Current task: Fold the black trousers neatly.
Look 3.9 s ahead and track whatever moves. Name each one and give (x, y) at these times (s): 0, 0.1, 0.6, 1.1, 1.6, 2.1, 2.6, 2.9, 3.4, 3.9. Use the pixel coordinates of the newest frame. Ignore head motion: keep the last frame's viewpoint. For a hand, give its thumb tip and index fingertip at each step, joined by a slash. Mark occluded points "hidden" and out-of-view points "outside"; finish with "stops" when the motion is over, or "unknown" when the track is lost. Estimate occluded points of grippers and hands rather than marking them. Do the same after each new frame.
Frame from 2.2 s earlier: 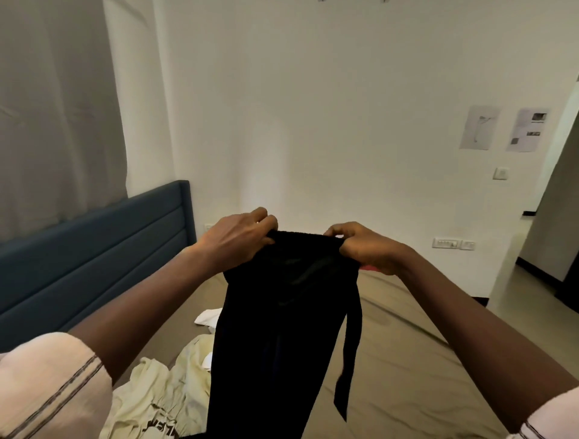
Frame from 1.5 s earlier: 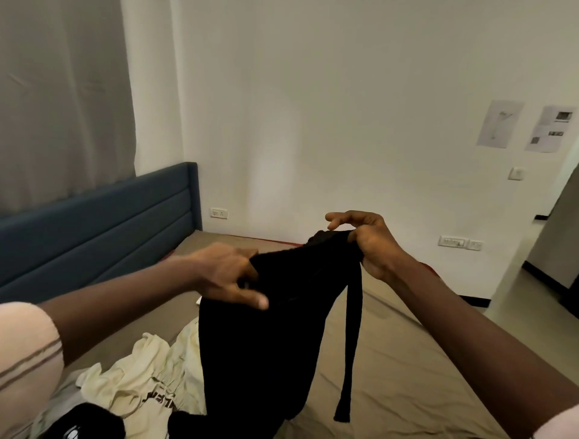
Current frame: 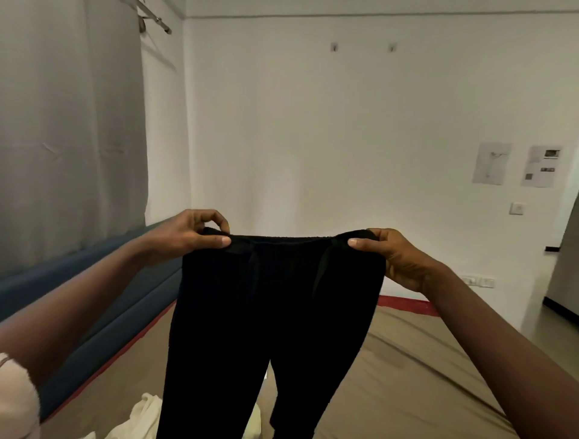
black trousers: (270, 321) (275, 320) (296, 293) outside outside outside outside outside outside outside
left hand: (231, 239)/(223, 240) (229, 240)/(229, 239) (242, 212)/(235, 222) (297, 386)/(298, 376) (289, 422)/(305, 399) (311, 412)/(290, 409) (295, 400)/(289, 380) (293, 415)/(285, 408) (304, 395)/(291, 390) (306, 394)/(302, 370)
right hand: (351, 242)/(345, 246) (360, 227)/(352, 236) (359, 219)/(359, 217) (302, 388)/(304, 379) (314, 410)/(312, 397) (343, 374)/(334, 366) (340, 345)/(331, 339) (342, 351)/(333, 343) (344, 372)/(336, 365) (300, 358)/(297, 361)

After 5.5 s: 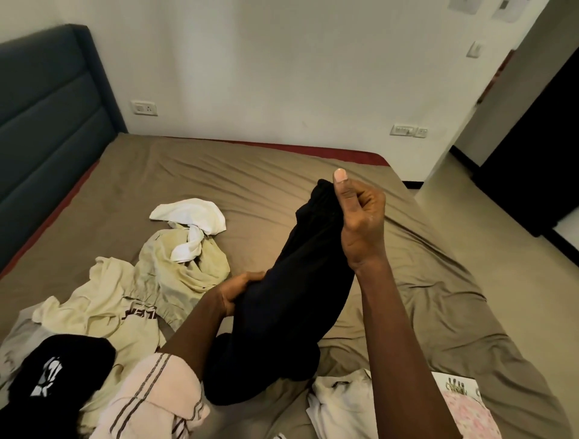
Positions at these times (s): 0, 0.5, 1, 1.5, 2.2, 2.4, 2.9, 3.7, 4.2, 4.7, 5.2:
black trousers: (288, 303) (184, 167) (184, 222) (209, 333) outside (146, 252) (250, 348) (284, 343) (316, 332) (336, 322) (335, 315)
left hand: (273, 279)/(272, 294) (99, 84)/(80, 103) (44, 231)/(54, 222) (68, 315)/(73, 310) outside outside (281, 379)/(284, 379) (294, 310)/(276, 305) (314, 302)/(305, 300) (324, 291)/(328, 277) (331, 284)/(334, 280)
right hand: (336, 173)/(349, 211) (289, 77)/(323, 97) (294, 172)/(270, 149) (291, 279)/(282, 269) (189, 178)/(178, 155) (262, 222)/(253, 205) (340, 297)/(341, 277) (340, 294)/(346, 306) (364, 288)/(372, 299) (385, 292)/(382, 276) (379, 293)/(374, 289)

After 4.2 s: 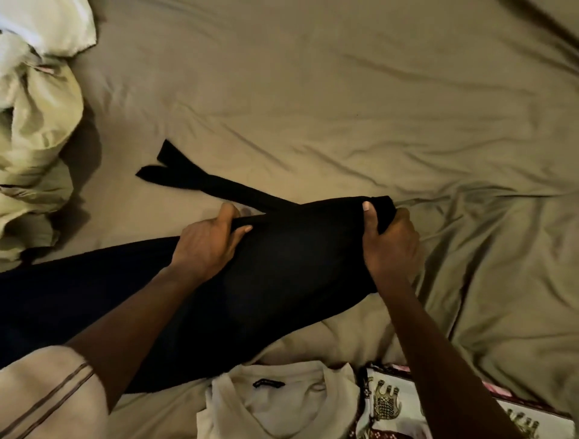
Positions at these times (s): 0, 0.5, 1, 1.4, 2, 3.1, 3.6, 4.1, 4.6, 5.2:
black trousers: (231, 294) (285, 272) (274, 268) (277, 285) (233, 286) (214, 285) (81, 312) (106, 299) (91, 321) (90, 314)
pale green drawstring shorts: (32, 154) (32, 154) (32, 154) (32, 154) (32, 154) (32, 154) outside outside stops
left hand: (246, 225)/(231, 218) (283, 196)/(299, 163) (293, 186)/(302, 175) (296, 257)/(269, 260) (169, 258)/(171, 232) (53, 312)/(26, 303) outside outside outside outside
right hand: (372, 202)/(390, 222) (426, 212)/(434, 169) (405, 223)/(397, 209) (421, 229)/(420, 216) (367, 198)/(383, 179) (160, 333)/(164, 331) outside outside outside outside

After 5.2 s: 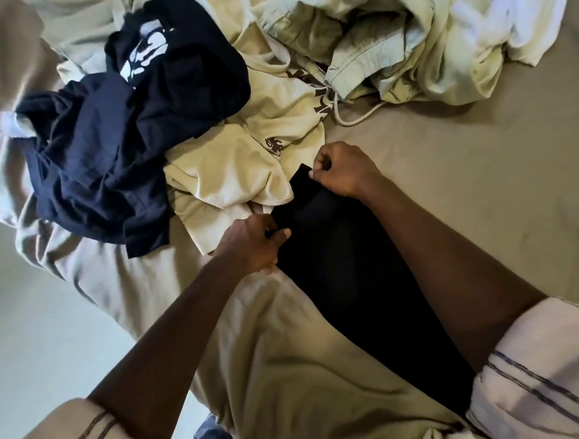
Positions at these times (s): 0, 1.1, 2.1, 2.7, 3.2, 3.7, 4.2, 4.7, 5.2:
black trousers: (371, 285) (355, 272) (507, 350) (496, 346) (482, 329) (506, 357) (550, 382) (547, 380) (523, 370)
left hand: (289, 231)/(277, 240) (275, 220)/(250, 210) (409, 335)/(414, 307) (328, 306)/(339, 284) (313, 321)/(315, 314) (396, 286)/(389, 254) (553, 381)/(530, 321) (459, 333)/(443, 299) (460, 327)/(451, 303)
right hand: (308, 173)/(317, 171) (304, 169)/(298, 144) (437, 264)/(444, 260) (429, 271)/(436, 255) (403, 229)/(412, 215) (411, 295)/(426, 264) (559, 340)/(518, 325) (506, 350)/(545, 342) outside

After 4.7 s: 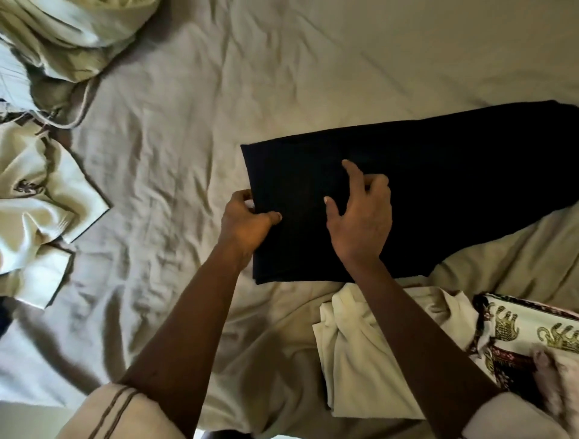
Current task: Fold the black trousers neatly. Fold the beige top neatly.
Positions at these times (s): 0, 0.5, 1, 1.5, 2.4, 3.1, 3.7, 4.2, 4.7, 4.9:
black trousers: (407, 190) (406, 195) (416, 190) (487, 170) (551, 159) (569, 166) outside outside outside outside
left hand: (278, 215)/(257, 196) (274, 209)/(261, 195) (284, 211)/(270, 188) (437, 175)/(396, 131) (469, 140)/(427, 102) (513, 135)/(476, 105) (544, 177)/(540, 166) outside/(562, 385) (563, 429)/(545, 373) outside/(551, 392)
right hand: (328, 197)/(351, 165) (411, 261)/(445, 241) (408, 228)/(424, 219) (472, 209)/(424, 206) (475, 197)/(442, 194) (565, 198)/(571, 195) outside outside outside outside

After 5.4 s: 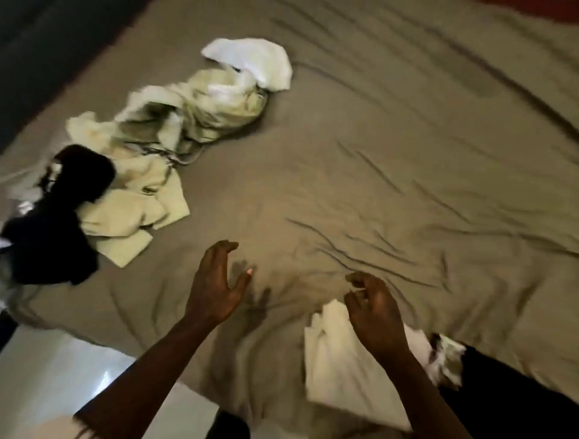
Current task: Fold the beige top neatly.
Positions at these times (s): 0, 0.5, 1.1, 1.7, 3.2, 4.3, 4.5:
beige top with dark lettering: (131, 181) (105, 164) outside hidden hidden hidden hidden
left hand: (249, 269)/(235, 247) (146, 232)/(128, 221) (118, 167)/(94, 132) outside unknown
right hand: (346, 296)/(345, 281) (155, 218)/(155, 195) (110, 86)/(95, 92) unknown

